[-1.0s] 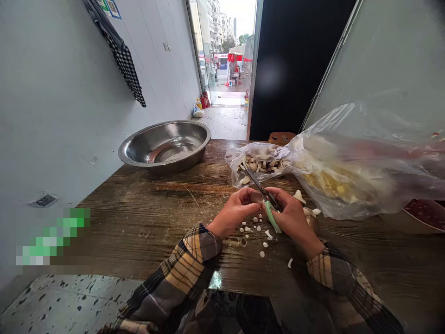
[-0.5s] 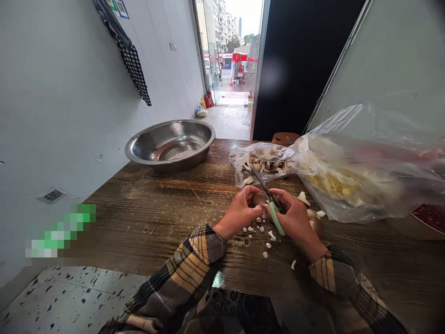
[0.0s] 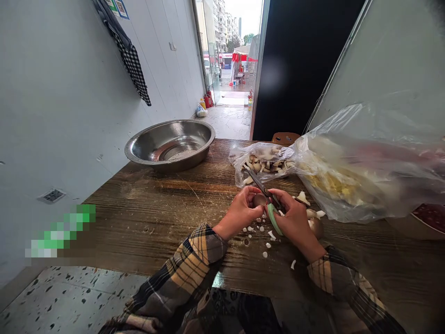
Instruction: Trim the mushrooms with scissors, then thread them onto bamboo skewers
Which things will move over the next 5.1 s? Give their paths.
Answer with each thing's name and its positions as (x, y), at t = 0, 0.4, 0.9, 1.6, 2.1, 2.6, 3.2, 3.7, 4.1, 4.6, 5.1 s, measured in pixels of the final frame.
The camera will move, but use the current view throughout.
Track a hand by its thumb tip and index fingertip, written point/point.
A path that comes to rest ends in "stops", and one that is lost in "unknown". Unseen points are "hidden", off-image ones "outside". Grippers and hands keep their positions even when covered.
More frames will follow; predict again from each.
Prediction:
green-handled scissors: (269, 199) (270, 199) (271, 199) (279, 197) (294, 189) (317, 179) (311, 180) (290, 193) (278, 205) stops
brown-capped mushroom: (259, 200) (261, 201) (261, 199) (260, 200) (267, 185) hidden hidden hidden hidden hidden hidden
brown-capped mushroom: hidden hidden hidden hidden hidden (283, 212) (289, 200) (256, 183) (241, 179) stops
left hand: (265, 209)/(263, 195) (268, 212)/(264, 196) (270, 208)/(263, 194) (263, 205)/(263, 191) (271, 183)/(266, 183) (279, 201)/(284, 201) (287, 203)/(288, 202) (257, 187)/(256, 182) (243, 183)/(242, 181) (248, 186)/(243, 183) (248, 186)/(241, 184)
right hand: (267, 207)/(265, 193) (271, 207)/(268, 193) (270, 206)/(270, 192) (272, 203)/(275, 189) (285, 193)/(290, 181) (307, 184)/(312, 174) (302, 185)/(307, 175) (283, 199)/(285, 184) (273, 214)/(271, 196) stops

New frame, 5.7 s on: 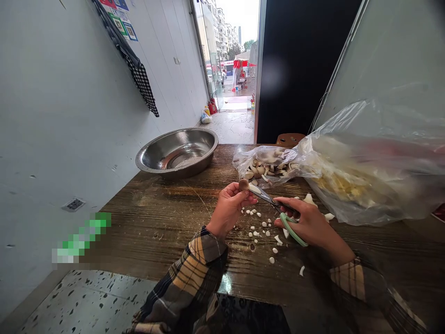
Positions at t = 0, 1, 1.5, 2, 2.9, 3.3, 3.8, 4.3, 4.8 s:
green-handled scissors: (281, 210) (285, 215) (284, 214) (283, 209) (283, 199) (289, 194) (294, 194) (322, 182) (352, 226)
brown-capped mushroom: (247, 186) (248, 189) (248, 189) (254, 191) (271, 207) (270, 209) (270, 198) (276, 185) hidden
brown-capped mushroom: (290, 216) (290, 216) (290, 216) (290, 216) (290, 216) (290, 216) (290, 216) (290, 216) (287, 207)
left hand: (252, 191)/(246, 190) (254, 194)/(249, 193) (252, 191)/(250, 193) (258, 196)/(255, 196) (279, 217)/(271, 210) (275, 213)/(270, 207) (273, 197)/(268, 196) (277, 197)/(281, 188) (290, 212)/(294, 210)

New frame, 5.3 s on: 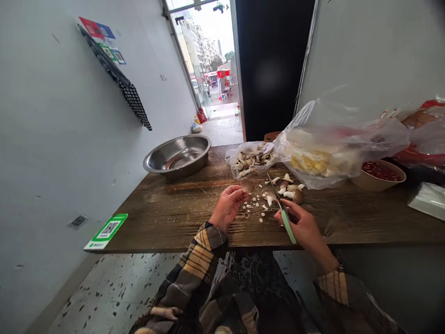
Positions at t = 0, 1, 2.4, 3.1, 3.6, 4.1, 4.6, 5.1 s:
green-handled scissors: (282, 209) (279, 227) (276, 224) (284, 233) (290, 232) (289, 235) (288, 241) (285, 242)
brown-capped mushroom: (246, 186) (235, 194) (249, 211) (251, 210) (251, 215) (245, 211) (247, 211) (250, 213)
left hand: (245, 190)/(241, 189) (233, 199)/(235, 197) (250, 211)/(251, 208) (251, 212)/(253, 212) (251, 216)/(250, 213) (244, 214)/(243, 209) (245, 215)/(244, 208) (249, 217)/(248, 210)
right hand: (276, 215)/(277, 202) (274, 234)/(275, 216) (272, 232)/(271, 214) (279, 239)/(277, 222) (284, 239)/(284, 223) (284, 243)/(281, 224) (285, 254)/(281, 228) (282, 257)/(278, 229)

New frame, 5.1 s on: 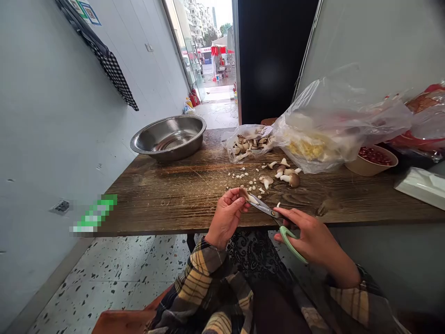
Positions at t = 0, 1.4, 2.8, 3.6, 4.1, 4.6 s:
green-handled scissors: (280, 222) (286, 219) (280, 200) (269, 199) (312, 182) (317, 185)
brown-capped mushroom: (247, 195) (248, 194) (255, 197) (259, 209) (246, 170) (241, 145)
left hand: (246, 198)/(244, 192) (249, 196)/(244, 192) (255, 200)/(250, 195) (261, 204)/(261, 197) (251, 167)/(247, 166) (248, 150)/(245, 145)
right hand: (277, 235)/(273, 210) (281, 228)/(274, 209) (272, 209)/(274, 190) (263, 206)/(262, 191) (302, 185)/(303, 179) (310, 184)/(309, 181)

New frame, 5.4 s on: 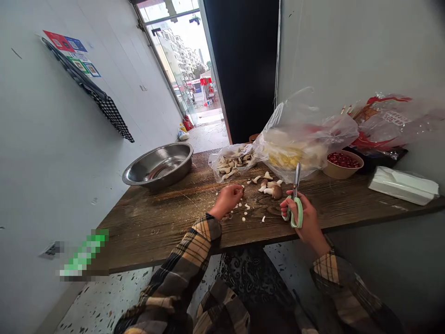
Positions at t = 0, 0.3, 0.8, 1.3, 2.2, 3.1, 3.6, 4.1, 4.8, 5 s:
green-handled scissors: (295, 198) (293, 198) (281, 202) (289, 200) (265, 223) (269, 226) (271, 228) (268, 234) (265, 232) (264, 231)
brown-capped mushroom: (241, 191) (237, 195) (233, 196) (233, 199) (234, 207) (235, 213) (229, 203) (228, 204) (231, 208) (228, 208)
left hand: (243, 194)/(243, 194) (235, 195)/(234, 193) (238, 196)/(237, 194) (263, 200)/(264, 202) (238, 208)/(241, 209) (242, 213)/(241, 212) (225, 209)/(224, 209) (227, 211)/(227, 208) (231, 216)/(232, 215) (229, 215)/(229, 214)
right hand: (286, 198)/(287, 194) (285, 201)/(285, 195) (273, 207)/(275, 198) (280, 203)/(281, 197) (264, 234)/(260, 215) (268, 234)/(265, 218) (267, 237)/(265, 219) (264, 243)/(260, 223) (261, 241)/(257, 223) (261, 244)/(256, 221)

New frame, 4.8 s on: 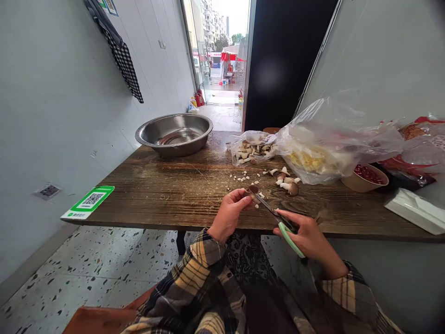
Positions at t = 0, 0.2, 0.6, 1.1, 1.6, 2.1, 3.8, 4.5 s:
green-handled scissors: (280, 221) (280, 220) (281, 222) (280, 221) (282, 222) (286, 222) (313, 196) (307, 197)
right hand: (276, 228)/(273, 211) (276, 231)/(273, 209) (276, 233)/(272, 210) (275, 232)/(271, 209) (277, 230)/(272, 213) (284, 233)/(279, 213) (305, 199)/(309, 190) (301, 199)/(304, 190)

